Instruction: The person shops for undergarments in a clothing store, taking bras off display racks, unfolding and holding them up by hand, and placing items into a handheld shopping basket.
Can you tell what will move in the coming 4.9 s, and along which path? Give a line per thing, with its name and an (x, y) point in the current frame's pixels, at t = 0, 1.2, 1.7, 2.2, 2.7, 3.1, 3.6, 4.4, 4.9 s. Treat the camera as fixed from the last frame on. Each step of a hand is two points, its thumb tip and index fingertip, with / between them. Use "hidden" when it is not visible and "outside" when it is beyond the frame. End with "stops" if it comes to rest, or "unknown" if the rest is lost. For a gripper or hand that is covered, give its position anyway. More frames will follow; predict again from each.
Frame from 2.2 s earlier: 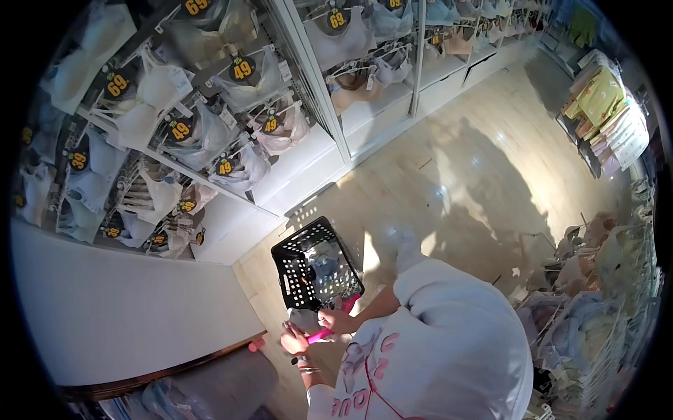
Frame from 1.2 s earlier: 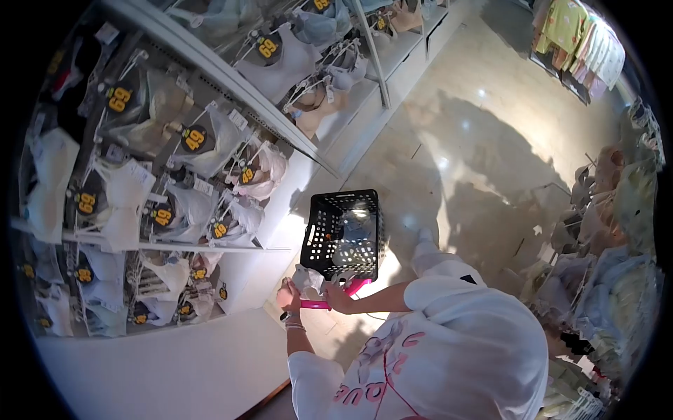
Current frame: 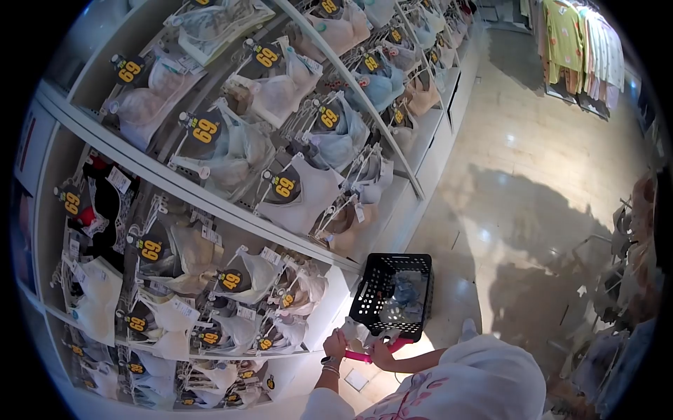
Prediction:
black shopping basket with pink handle: (393, 298) (361, 284) (398, 265) (438, 239) (461, 208) (460, 174) (460, 145) (492, 116) (499, 105)
white bra: (356, 334) (343, 306) (361, 279) (394, 250) (426, 223) (445, 209) (458, 182) (478, 141) (481, 122)
left hand: (341, 330)/(341, 332) (335, 290)/(337, 290) (355, 263)/(353, 268) (388, 234)/(383, 241) (418, 203)/(416, 210) (439, 173)/(436, 179) (457, 151)/(452, 153) (469, 117)/(464, 119) (472, 103)/(467, 108)
right hand: (368, 348)/(373, 346) (360, 315)/(364, 315) (365, 292)/(368, 293) (398, 264)/(400, 266) (440, 232)/(442, 233) (467, 202)/(467, 204) (484, 175)/(484, 176) (492, 132)/(493, 135) (494, 121)/(494, 123)

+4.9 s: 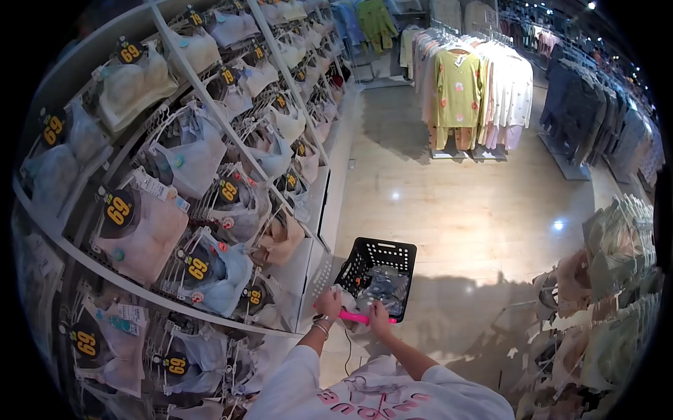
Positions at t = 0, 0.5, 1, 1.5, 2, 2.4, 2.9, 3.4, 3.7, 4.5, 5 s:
black shopping basket with pink handle: (376, 277) (377, 244) (375, 216) (383, 187) (391, 163) (386, 153) (377, 140) (375, 128) (379, 120) (384, 105) (382, 102)
white bra: (353, 314) (365, 277) (368, 237) (379, 205) (384, 179) (380, 168) (374, 149) (372, 135) (372, 126) (375, 112) (373, 108)
left hand: (338, 290)/(333, 295) (350, 250)/(347, 253) (361, 217)/(359, 221) (372, 188)/(370, 193) (376, 169)/(374, 174) (373, 157)/(370, 161) (368, 136)/(366, 141) (365, 122)/(365, 129) (366, 116)/(366, 123) (370, 103)/(369, 110) (368, 102)/(367, 110)
right hand: (371, 305)/(372, 305) (381, 264)/(382, 266) (373, 226)/(377, 227) (383, 194)/(387, 194) (388, 170)/(390, 170) (383, 159)/(385, 159) (377, 141)/(379, 142) (374, 128)/(377, 128) (375, 121)/(377, 121) (377, 108)/(379, 108) (376, 104)/(377, 104)

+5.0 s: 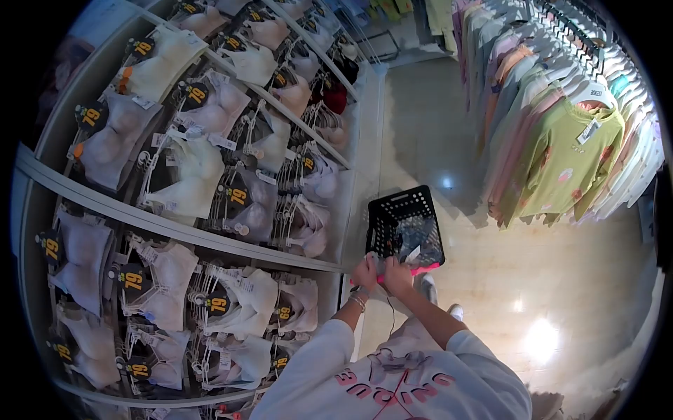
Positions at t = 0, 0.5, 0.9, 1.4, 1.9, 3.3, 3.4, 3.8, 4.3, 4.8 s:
black shopping basket with pink handle: (404, 230) (389, 210) (380, 203) (380, 203) (380, 203) (392, 163) (395, 157) (402, 131) (407, 109) (399, 89)
white bra: (381, 273) (378, 234) (342, 166) (364, 125) (376, 181) (371, 205) (371, 196) (372, 161) (378, 130) (385, 107)
left hand: (370, 256)/(371, 265) (329, 216)/(341, 221) (267, 155)/(285, 155) (301, 135)/(316, 136) (367, 200)/(377, 210) (336, 193)/(350, 200) (339, 185)/(352, 193) (346, 146)/(356, 157) (355, 120)/(364, 130) (363, 98)/(371, 107)
right hand: (386, 266)/(390, 264) (415, 195)/(419, 197) (417, 91)/(423, 95) (412, 61)/(415, 61) (432, 106)/(430, 110) (383, 187)/(394, 183) (383, 180)/(393, 175) (385, 151)/(391, 142) (390, 121)/(399, 108) (397, 98)/(405, 87)

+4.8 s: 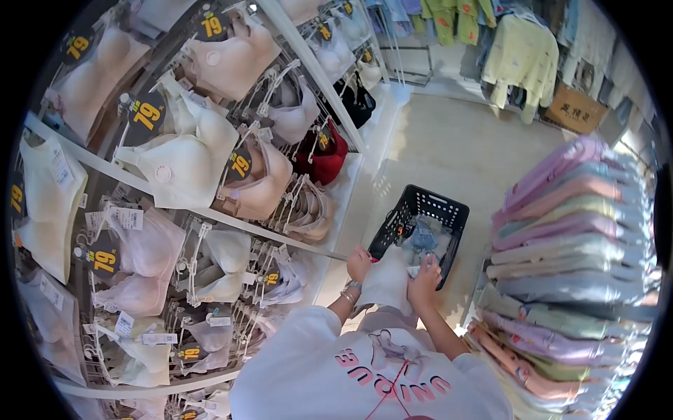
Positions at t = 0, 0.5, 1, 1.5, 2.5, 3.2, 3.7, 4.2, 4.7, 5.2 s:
black shopping basket with pink handle: (420, 234) (426, 209) (427, 203) (411, 223) (409, 244) (389, 266) (385, 278) stops
white bra: (386, 280) (408, 249) (416, 239) (427, 261) (442, 273) (423, 263) (413, 265) (407, 246) (435, 212) (437, 233)
left hand: (360, 245)/(368, 257) (377, 214)/(385, 229) (382, 211)/(386, 223) (403, 251)/(408, 265) (431, 282)/(438, 287) (412, 277)/(424, 271) (411, 278)/(417, 271) (402, 273)/(398, 267) (354, 263)/(358, 254) (440, 245)/(436, 244)
right hand: (408, 273)/(430, 256) (420, 256)/(418, 250) (432, 226)/(428, 226) (440, 245)/(438, 243) (466, 250)/(466, 251) (429, 220)/(434, 216) (405, 212)/(405, 212) (415, 176)/(414, 176) (455, 154)/(442, 157) (454, 203)/(451, 209)

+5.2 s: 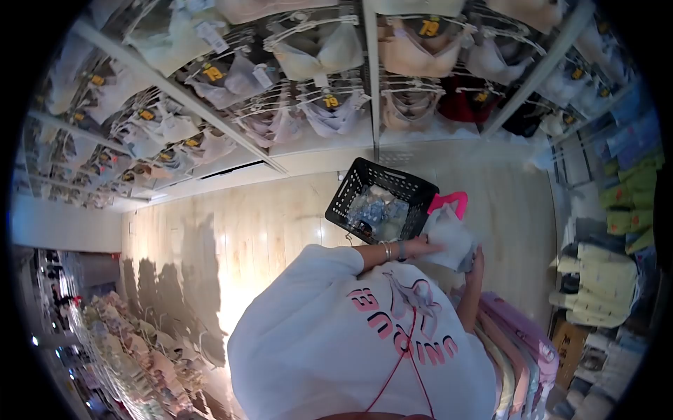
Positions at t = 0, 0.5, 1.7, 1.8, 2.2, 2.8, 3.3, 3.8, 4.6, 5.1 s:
black shopping basket with pink handle: (381, 205) (381, 205) (381, 205) (381, 205) (286, 286) (252, 293) (224, 278) (204, 279) (176, 289) (162, 282)
white bra: (449, 238) (430, 216) (320, 213) (310, 223) (290, 258) (259, 306) (228, 293) (199, 280) (173, 289) (160, 291)
left hand: (444, 246)/(440, 242) (440, 249)/(437, 228) (346, 222)/(333, 224) (336, 230)/(326, 235) (309, 267)/(303, 268) (261, 320)/(250, 317) (225, 303)/(220, 300) (198, 289)/(195, 288) (170, 298)/(167, 297) (158, 297)/(154, 295)
right hand: (479, 245)/(472, 244) (436, 220)/(439, 212) (312, 219)/(316, 196) (296, 219)/(291, 192) (260, 251)/(256, 244) (248, 291)/(255, 284) (219, 284)/(228, 280) (189, 270)/(198, 267) (168, 280)/(174, 278) (157, 281)/(162, 280)

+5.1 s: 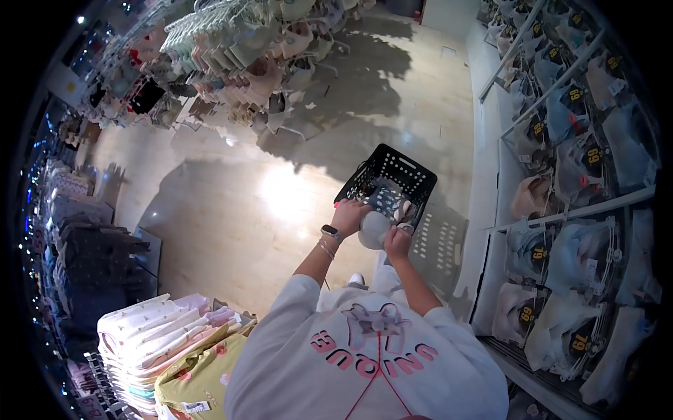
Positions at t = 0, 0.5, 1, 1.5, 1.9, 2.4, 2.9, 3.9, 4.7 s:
black shopping basket with pink handle: (387, 192) (416, 143) (419, 114) (414, 91) (410, 77) (416, 63) (421, 58) (415, 59) (415, 59)
white bra: (375, 229) (412, 177) (430, 136) (431, 107) (429, 88) (430, 67) (428, 54) (425, 31) (412, 37)
left hand: (365, 219)/(371, 210) (402, 169)/(406, 160) (420, 130)/(422, 122) (419, 102)/(421, 94) (419, 84)/(420, 77) (420, 63)/(422, 57) (419, 52)/(420, 46) (409, 34)/(400, 31) (402, 24)/(403, 31)
right hand: (393, 226)/(391, 233) (426, 175)/(425, 182) (442, 132)/(440, 139) (443, 103)/(442, 110) (441, 84)/(440, 92) (437, 65)/(437, 72) (433, 52)/(436, 59) (438, 33)/(434, 30) (424, 38)/(414, 36)

